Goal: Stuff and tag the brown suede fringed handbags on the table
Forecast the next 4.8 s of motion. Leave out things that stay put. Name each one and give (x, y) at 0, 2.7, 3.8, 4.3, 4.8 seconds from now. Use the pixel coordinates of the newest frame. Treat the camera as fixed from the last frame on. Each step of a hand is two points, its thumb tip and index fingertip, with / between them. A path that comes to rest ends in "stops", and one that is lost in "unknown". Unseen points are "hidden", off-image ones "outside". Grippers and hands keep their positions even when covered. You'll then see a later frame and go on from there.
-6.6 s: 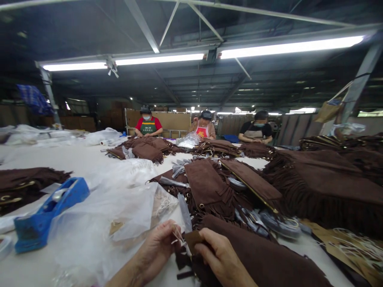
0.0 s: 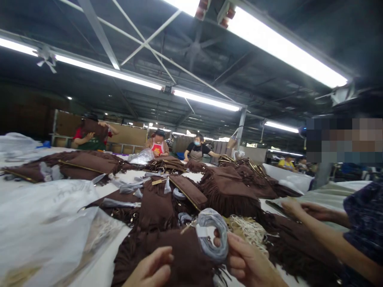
coiled strap in plastic wrap: (212, 234) (150, 286) outside outside outside
left hand: (171, 264)/(176, 250) outside outside/(30, 279) unknown
right hand: (223, 233)/(218, 240) outside (163, 265)/(158, 279) unknown

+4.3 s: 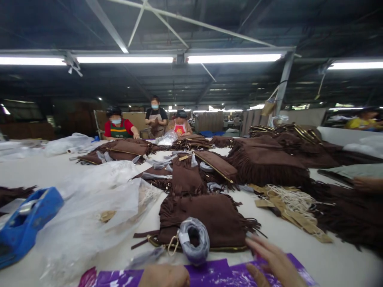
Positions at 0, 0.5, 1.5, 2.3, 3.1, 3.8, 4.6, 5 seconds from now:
coiled strap in plastic wrap: (194, 240) (195, 238) (187, 264) (187, 271) (191, 273) (195, 275) (197, 272) (199, 273)

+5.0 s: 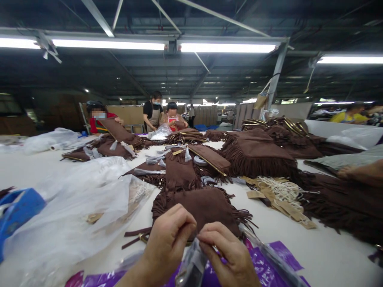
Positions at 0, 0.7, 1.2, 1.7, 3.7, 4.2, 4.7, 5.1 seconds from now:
brown suede fringed handbag: (197, 210) (199, 211) (193, 209) (191, 208) (188, 213) (189, 209) (189, 210) (188, 207)
coiled strap in plastic wrap: (193, 267) (231, 260) (232, 254) (240, 256) (235, 259) (232, 249) (238, 248) (235, 238)
left hand: (192, 223)/(192, 238) (176, 206)/(172, 216) (172, 204)/(175, 210) (189, 213)/(201, 206) (211, 211)/(219, 205) unknown
right hand: (203, 242)/(197, 245) (213, 235)/(213, 241) (209, 222)/(213, 227) (217, 214)/(225, 224) (227, 215)/(224, 217) (239, 223)/(232, 231) (257, 244)/(246, 243) (244, 225)/(242, 226)

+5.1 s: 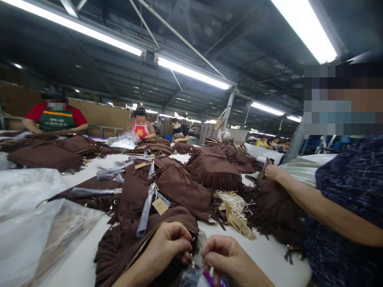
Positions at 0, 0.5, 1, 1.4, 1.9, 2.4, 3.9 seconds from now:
brown suede fringed handbag: (144, 243) (143, 244) (144, 245) (144, 247) (145, 247) (146, 247) (154, 247)
coiled strap in plastic wrap: (195, 277) (203, 280) (198, 282) (197, 285) (198, 286) (197, 286) hidden
left hand: (190, 246)/(190, 243) (193, 246)/(191, 251) (193, 249)/(192, 256) (190, 252)/(191, 259) (189, 253)/(190, 259) (187, 253)/(189, 259) outside/(133, 286)
right hand: (204, 258)/(203, 258) (203, 246)/(200, 247) (199, 250)/(202, 247) (198, 252)/(201, 253) (195, 254)/(200, 255) (198, 252)/(200, 257) (168, 277)/(154, 272)

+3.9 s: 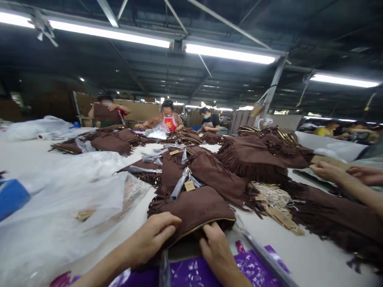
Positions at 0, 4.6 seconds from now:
brown suede fringed handbag: (193, 214) (199, 224)
left hand: (171, 233)/(180, 234) (109, 256)/(136, 225)

